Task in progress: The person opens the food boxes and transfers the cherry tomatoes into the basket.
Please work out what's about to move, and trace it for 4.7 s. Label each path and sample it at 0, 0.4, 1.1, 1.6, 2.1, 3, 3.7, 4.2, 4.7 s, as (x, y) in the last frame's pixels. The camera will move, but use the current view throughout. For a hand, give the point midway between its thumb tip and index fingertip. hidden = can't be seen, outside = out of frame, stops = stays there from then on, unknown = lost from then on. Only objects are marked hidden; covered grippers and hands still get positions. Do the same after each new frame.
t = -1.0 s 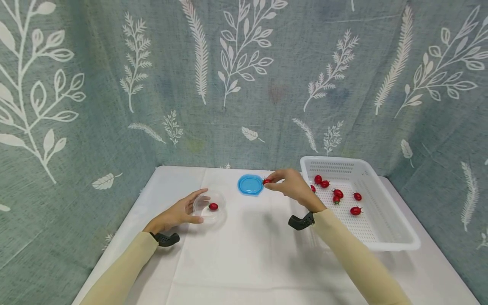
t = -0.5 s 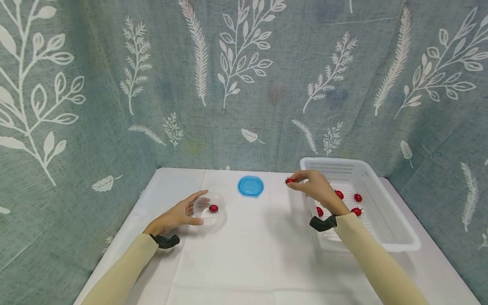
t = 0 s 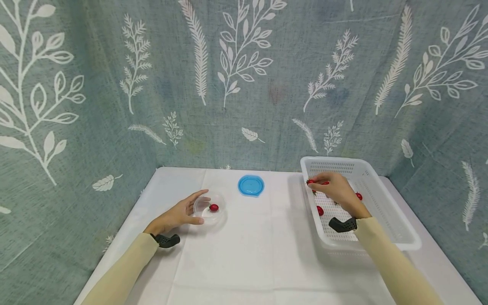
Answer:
red cherry tomato: (311, 182) (324, 185) (331, 201) (324, 205) stops
right hand: (300, 183) (313, 187) (323, 195) (319, 190) (299, 184) (255, 187) (222, 199) (204, 210) (201, 209)

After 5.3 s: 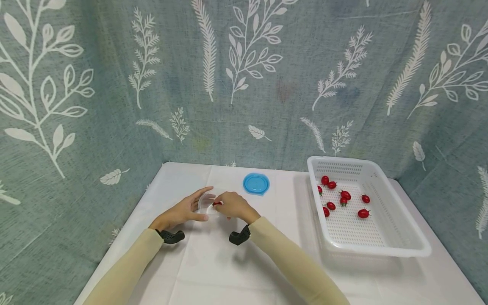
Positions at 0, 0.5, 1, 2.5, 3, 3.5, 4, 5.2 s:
red cherry tomato: (218, 204) (210, 213) (209, 212) (226, 194) (243, 186) (265, 182) (291, 181) (331, 195)
right hand: (205, 206) (202, 212) (200, 212) (217, 196) (233, 188) (255, 183) (281, 183) (321, 193)

